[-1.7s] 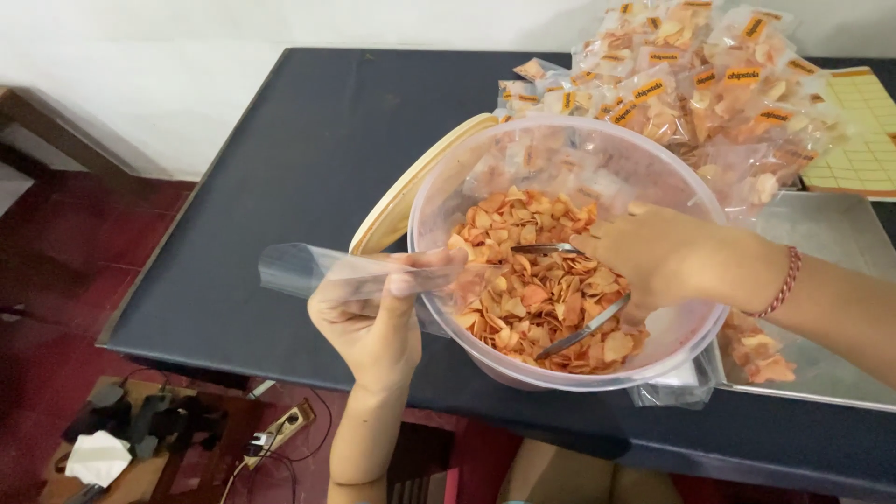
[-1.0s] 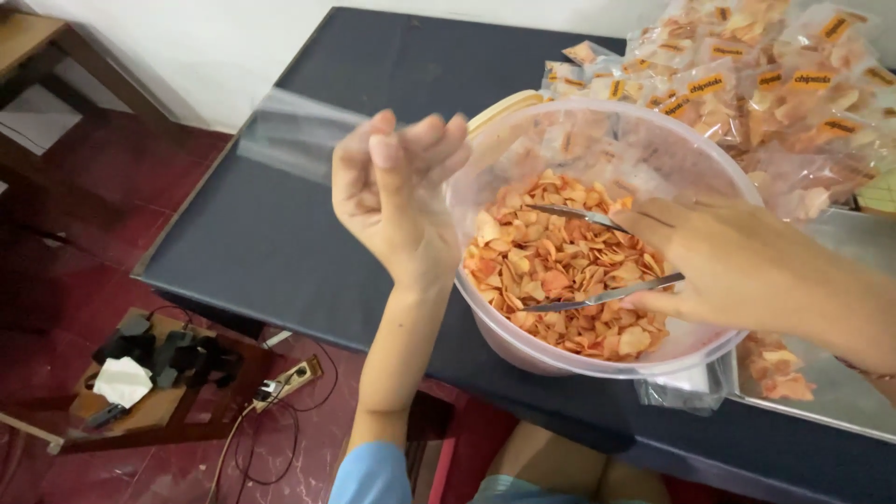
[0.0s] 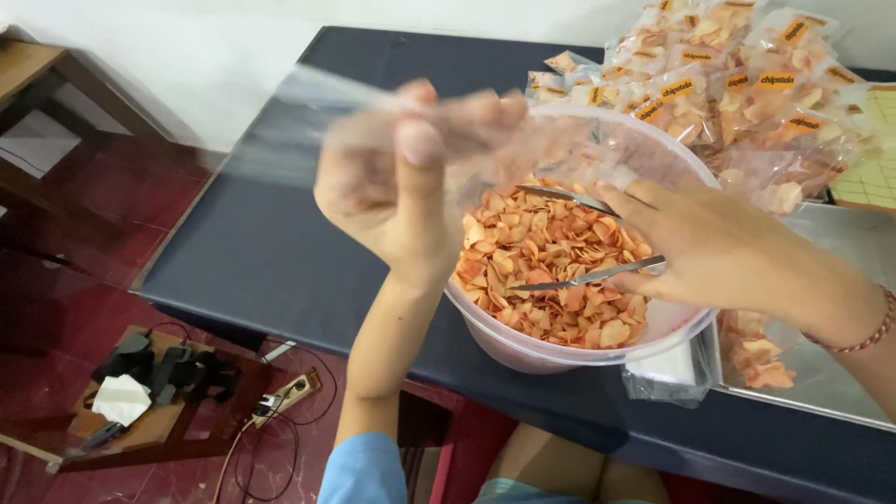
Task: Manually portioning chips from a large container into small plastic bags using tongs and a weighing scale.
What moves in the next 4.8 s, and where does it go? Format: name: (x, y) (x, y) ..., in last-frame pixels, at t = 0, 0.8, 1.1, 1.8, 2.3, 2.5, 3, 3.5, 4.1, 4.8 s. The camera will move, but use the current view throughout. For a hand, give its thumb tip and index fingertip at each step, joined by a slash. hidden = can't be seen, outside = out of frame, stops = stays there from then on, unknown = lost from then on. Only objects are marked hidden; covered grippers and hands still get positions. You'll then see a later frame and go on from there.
small clear plastic bag: (357, 133) (378, 226) (390, 209) (441, 209) (444, 204) stops
metal tongs: (605, 239) (583, 199) (548, 181) (537, 172) (546, 175) (545, 173) (551, 173) (549, 179) (555, 174) (558, 178)
left hand: (417, 134)/(435, 120) (411, 221)/(422, 221) (426, 210)/(433, 207) (468, 205)/(469, 191) (470, 201)/(472, 187) (469, 202)/(471, 186) (466, 203)/(469, 194) (468, 202)/(470, 189) (471, 197)/(473, 184) (476, 197)/(480, 182)
right hand: (610, 286)/(596, 187) (616, 192)/(601, 169) (580, 162)/(566, 158) (567, 147)/(562, 156) (570, 153)/(566, 157) (569, 155)/(566, 156) (583, 173)/(573, 161) (576, 167)/(568, 167) (580, 177)/(577, 175) (588, 179)/(579, 174)

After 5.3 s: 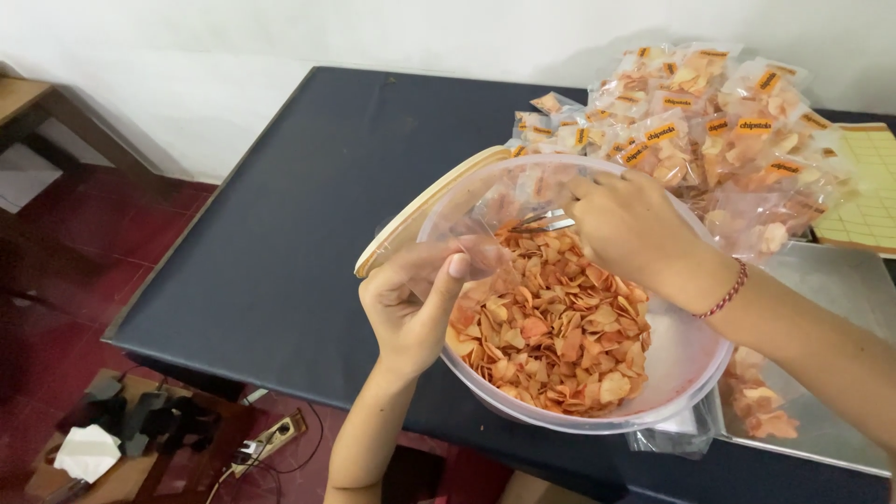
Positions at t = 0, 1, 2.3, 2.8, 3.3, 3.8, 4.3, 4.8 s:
small clear plastic bag: (440, 262) (434, 244) (463, 248) (458, 247) (459, 248) (461, 247) (467, 235) (471, 239)
metal tongs: (557, 220) (553, 225) (630, 210) (629, 213) (623, 215) (623, 211) (633, 194) (587, 238)
left hand: (469, 257)/(474, 241) (463, 242)/(471, 231) (495, 254)/(487, 258) (494, 254)/(477, 268) (498, 257)/(489, 255) (499, 258)/(490, 256) (489, 249)/(494, 243) (493, 253)/(496, 244)
right hand: (581, 225)/(581, 221) (579, 230)/(579, 224) (641, 244)/(640, 177) (639, 245)/(638, 186) (637, 248)/(633, 183) (635, 244)/(628, 184) (649, 226)/(644, 168) (612, 242)/(615, 229)

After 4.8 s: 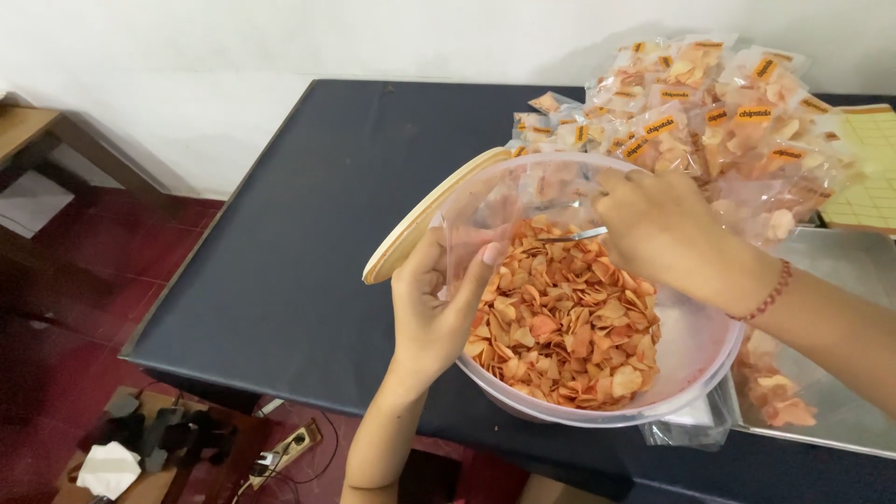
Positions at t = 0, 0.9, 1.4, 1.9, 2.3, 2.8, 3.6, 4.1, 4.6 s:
small clear plastic bag: (470, 235) (475, 233) (475, 234) (477, 236) (477, 229) (475, 227) (464, 241) (464, 254) (493, 263)
metal tongs: (588, 231) (579, 218) (578, 222) (569, 230) (565, 227) (560, 213) (550, 212) (558, 211) (564, 212)
left hand: (492, 248)/(495, 239) (494, 251)/(496, 241) (495, 251)/(495, 242) (492, 250)/(491, 240) (498, 243)/(500, 233) (498, 238)/(499, 229) (514, 232)/(507, 222) (499, 261)/(497, 251) (538, 266)/(533, 252)
right hand: (614, 234)/(615, 221) (612, 228)/(610, 215) (598, 240)/(599, 222) (584, 242)/(587, 220) (583, 236)/(581, 220) (584, 224)/(584, 212) (581, 216)/(581, 211) (607, 205)/(597, 216) (585, 220)/(585, 209)

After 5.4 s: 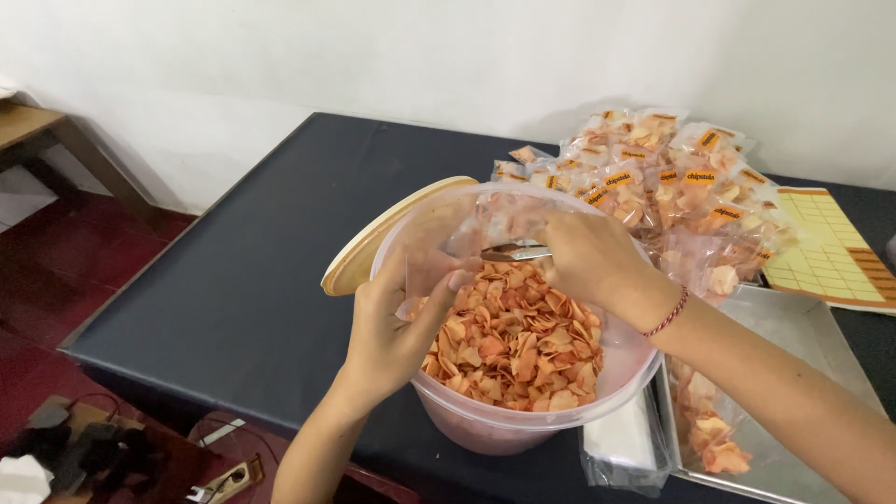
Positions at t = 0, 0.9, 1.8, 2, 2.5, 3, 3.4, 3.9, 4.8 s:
small clear plastic bag: (431, 273) (432, 274) (437, 264) (436, 262) (435, 275) (434, 282) (421, 278) (440, 292) (453, 310)
metal tongs: (526, 252) (525, 253) (511, 247) (514, 247) (525, 251) (529, 249) (531, 209) (619, 280) (601, 310)
left hand: (462, 277)/(462, 265) (463, 279)/(463, 263) (464, 279)/(467, 266) (465, 278)/(465, 266) (466, 281)/(469, 268) (470, 281)/(469, 273) (454, 278)/(441, 270) (478, 306)/(468, 280) (484, 317)/(427, 338)
right hand: (540, 263)/(547, 249) (532, 268)/(536, 250) (537, 250)/(546, 255) (534, 252)/(537, 249) (544, 261)/(549, 249) (549, 259)/(559, 249) (551, 233)/(542, 202) (625, 309)/(638, 265) (609, 333)/(624, 291)

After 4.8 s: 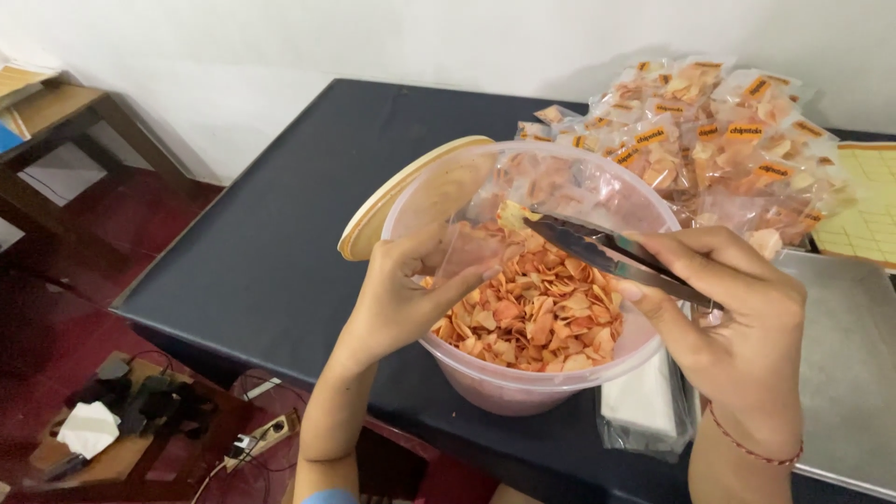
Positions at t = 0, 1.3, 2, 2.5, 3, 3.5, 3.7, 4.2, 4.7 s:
small clear plastic bag: (459, 256) (457, 253) (453, 252) (448, 246) stops
metal tongs: (616, 255) (613, 247) (623, 242) (648, 227) (676, 219) (696, 233) (695, 241) (663, 242) (668, 221)
left hand: (491, 264)/(432, 285) (493, 265)/(473, 263) (487, 259)/(468, 254) (471, 243)/(462, 257) (467, 243)/(464, 243) (465, 237)/(472, 237) (465, 237)/(473, 237) (464, 240)/(467, 244) (469, 241)/(468, 253)
right hand: (623, 280)/(641, 234) (617, 270)/(632, 227) (625, 269)/(647, 222) (648, 260)/(676, 209) (668, 252)/(706, 200) (692, 249)/(717, 218) (698, 255)/(723, 225) (663, 260)/(685, 228) (656, 264)/(699, 191)

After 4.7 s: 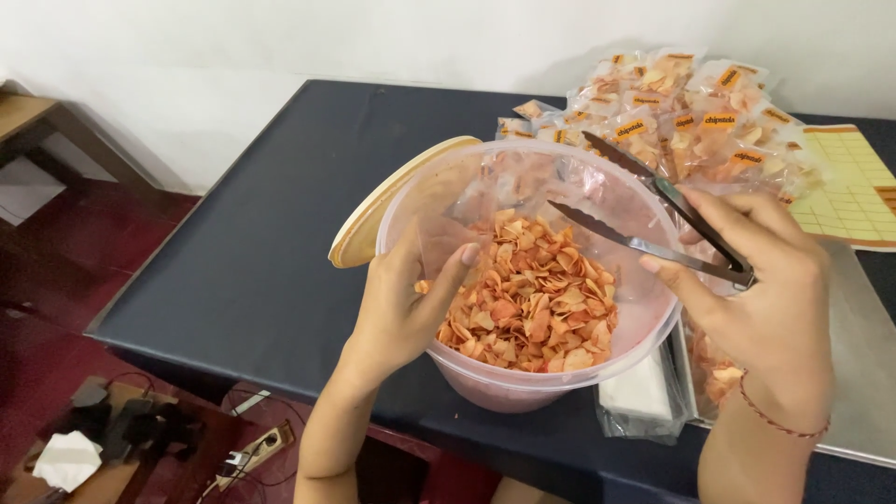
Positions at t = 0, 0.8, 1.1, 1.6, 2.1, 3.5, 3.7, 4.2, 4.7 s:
small clear plastic bag: (448, 252) (446, 242) (443, 238) (447, 240) (445, 240) (450, 242) (452, 246) (459, 248) (468, 251)
metal tongs: (658, 217) (627, 210) (556, 207) (507, 192) (511, 201) (536, 171) (564, 155) (625, 113) (607, 139)
left hand: (470, 248)/(468, 259) (462, 246)/(459, 242) (467, 242)/(463, 240) (470, 241)/(466, 237) (469, 237)/(464, 238) (474, 240)/(465, 241) (474, 249)/(472, 234) (480, 260)/(473, 228) (495, 272)/(492, 228)
right hand: (648, 259)/(686, 188) (646, 236)/(635, 185) (586, 226)/(586, 202) (526, 174)/(527, 186) (522, 175)/(517, 182) (544, 156)/(549, 156) (593, 128)/(570, 140) (663, 77)/(650, 94) (624, 116)/(623, 103)

